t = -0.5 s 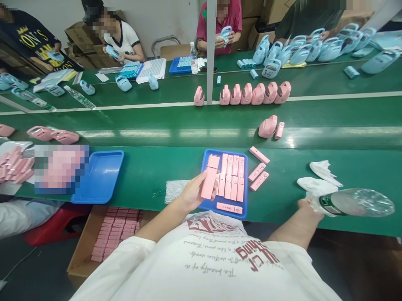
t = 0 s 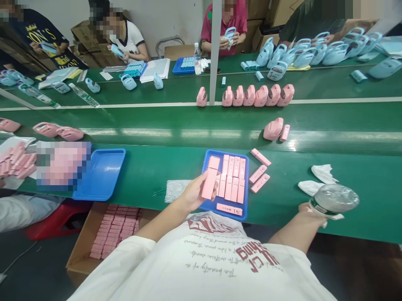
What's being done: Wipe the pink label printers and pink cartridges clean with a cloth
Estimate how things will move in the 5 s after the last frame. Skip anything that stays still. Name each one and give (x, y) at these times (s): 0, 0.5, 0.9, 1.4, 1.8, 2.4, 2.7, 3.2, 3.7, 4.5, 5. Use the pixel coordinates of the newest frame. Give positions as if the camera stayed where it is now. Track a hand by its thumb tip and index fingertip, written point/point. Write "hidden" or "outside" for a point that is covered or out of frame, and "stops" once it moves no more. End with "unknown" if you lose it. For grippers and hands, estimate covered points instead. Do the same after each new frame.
white wiping cloth: hidden (363, 182) (316, 176) (212, 171) (210, 169) (256, 152) (259, 163) (255, 148) (235, 170) (262, 174) (336, 182)
pink cartridge: (210, 177) (211, 171) (212, 171) (207, 188) (208, 187) (219, 177) (221, 177) (216, 179) (221, 185) (252, 173) (252, 172)
left hand: (210, 170)/(220, 174) (209, 165)/(219, 170) (206, 160)/(221, 168) (194, 159)/(223, 164) (199, 157)/(223, 169) (215, 165)/(226, 185) (218, 170)/(226, 176) (213, 165)/(230, 177) (221, 176)/(231, 187) (213, 189)/(212, 173) (211, 186)/(206, 171)

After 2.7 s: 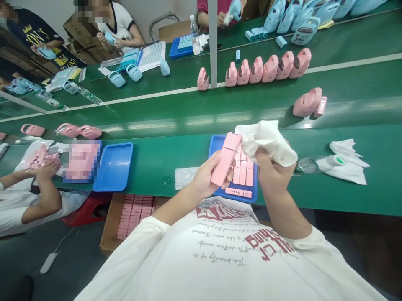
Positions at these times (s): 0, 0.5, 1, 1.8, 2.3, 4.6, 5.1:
white wiping cloth: (267, 140) (262, 126) (241, 152) (271, 156) (359, 156) hidden hidden
pink cartridge: (225, 159) (220, 162) (228, 169) (261, 156) stops
pink cartridge: hidden hidden hidden (217, 164) (214, 166) (206, 169) (207, 169)
left hand: (222, 152)/(231, 158) (217, 148)/(235, 159) (227, 161)/(238, 170) (220, 175)/(218, 159) (219, 172)/(212, 157) (204, 152)/(224, 157) (206, 152)/(226, 156)
right hand: (256, 150)/(260, 138) (264, 140)/(260, 129) (243, 162)/(235, 155) (259, 156)/(265, 156) (361, 151)/(354, 154) unknown

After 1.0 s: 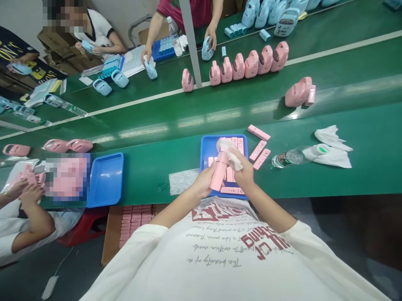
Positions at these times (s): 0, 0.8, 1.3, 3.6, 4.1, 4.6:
white wiping cloth: (230, 152) (262, 150) (340, 144) hidden hidden (310, 179)
clear plastic bottle with green label: (299, 156) (299, 156) (299, 156) hidden hidden (340, 185)
pink cartridge: (219, 171) (252, 152) stops
pink cartridge: hidden (211, 164) (208, 167) (194, 175) (196, 174) (199, 174)
left hand: (218, 162)/(229, 170) (215, 175)/(211, 160) (213, 173)/(205, 158) (190, 158)/(211, 161) (192, 157)/(213, 159) (195, 156)/(213, 162)
right hand: (232, 162)/(225, 155) (250, 152)/(256, 152) (341, 139)/(336, 142) unknown

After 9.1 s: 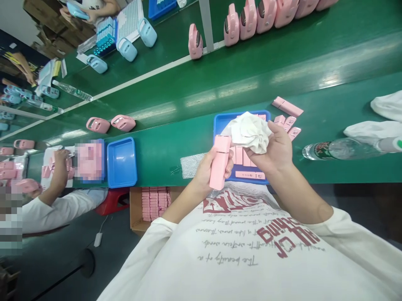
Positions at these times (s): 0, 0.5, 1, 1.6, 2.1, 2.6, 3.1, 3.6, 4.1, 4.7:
white wiping cloth: (250, 132) (224, 156) (255, 153) (305, 121) (234, 136) (263, 125) (250, 142) (265, 129) (240, 137) (271, 164)
pink cartridge: (220, 162) (219, 164) (243, 163) (298, 127) (292, 128) stops
pink cartridge: hidden hidden (232, 146) (227, 148) (230, 156) (229, 152) (230, 150) (234, 155) (246, 163) (257, 170)
left hand: (214, 139)/(232, 148) (220, 140)/(233, 149) (239, 156)/(241, 155) (229, 159)/(225, 145) (230, 148)/(234, 143) (214, 142)/(236, 141) (228, 144)/(232, 144) (230, 141)/(242, 151) unknown
right hand: (264, 121)/(248, 119) (226, 173)/(214, 164) (246, 151)/(243, 153) (298, 121)/(305, 121) (241, 148)/(234, 138) (285, 113)/(267, 111) (263, 165)/(235, 152) (278, 122)/(269, 121) (244, 159)/(234, 150) (261, 161)/(261, 164)

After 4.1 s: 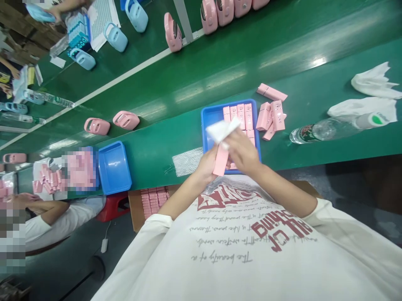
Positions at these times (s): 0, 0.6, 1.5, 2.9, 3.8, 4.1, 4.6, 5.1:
white wiping cloth: (223, 130) (259, 153) (274, 136) (241, 126) (255, 141) (249, 136) (247, 139) (218, 143)
pink cartridge: (233, 156) (246, 161) (271, 153) stops
pink cartridge: (228, 142) (228, 142) (223, 141) (213, 144) (189, 148) (190, 147) (197, 155) (198, 165)
right hand: (229, 151)/(219, 143) (250, 151)/(250, 154) (282, 138)/(284, 129) (266, 118)/(237, 114) (264, 135)/(257, 134) (257, 129)/(251, 129) (248, 135)/(248, 131) (217, 173)/(208, 161)

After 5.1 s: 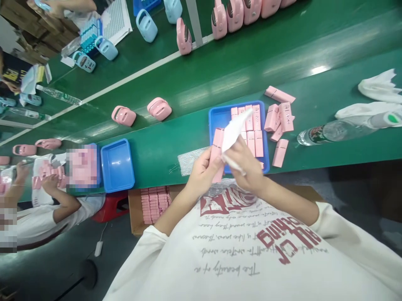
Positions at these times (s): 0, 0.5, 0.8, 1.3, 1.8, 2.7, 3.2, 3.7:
white wiping cloth: (235, 135) (249, 145) (227, 163) (221, 163) (213, 155) (195, 135) (176, 161) (191, 145)
pink label printer with handle: (159, 108) (159, 108) (159, 108) (159, 108) (163, 107) (136, 165) hidden hidden
pink cartridge: (217, 155) (219, 161) (206, 156) (218, 145) (236, 136) (280, 113) stops
left hand: (220, 155)/(225, 153) (205, 147)/(233, 160) (205, 149)/(216, 157) (203, 147)/(202, 144) (167, 104)/(164, 104) (169, 144)/(185, 141) unknown
right hand: (231, 167)/(224, 153) (255, 140)/(249, 137) (225, 154)/(224, 156) (224, 150)/(228, 152) unknown

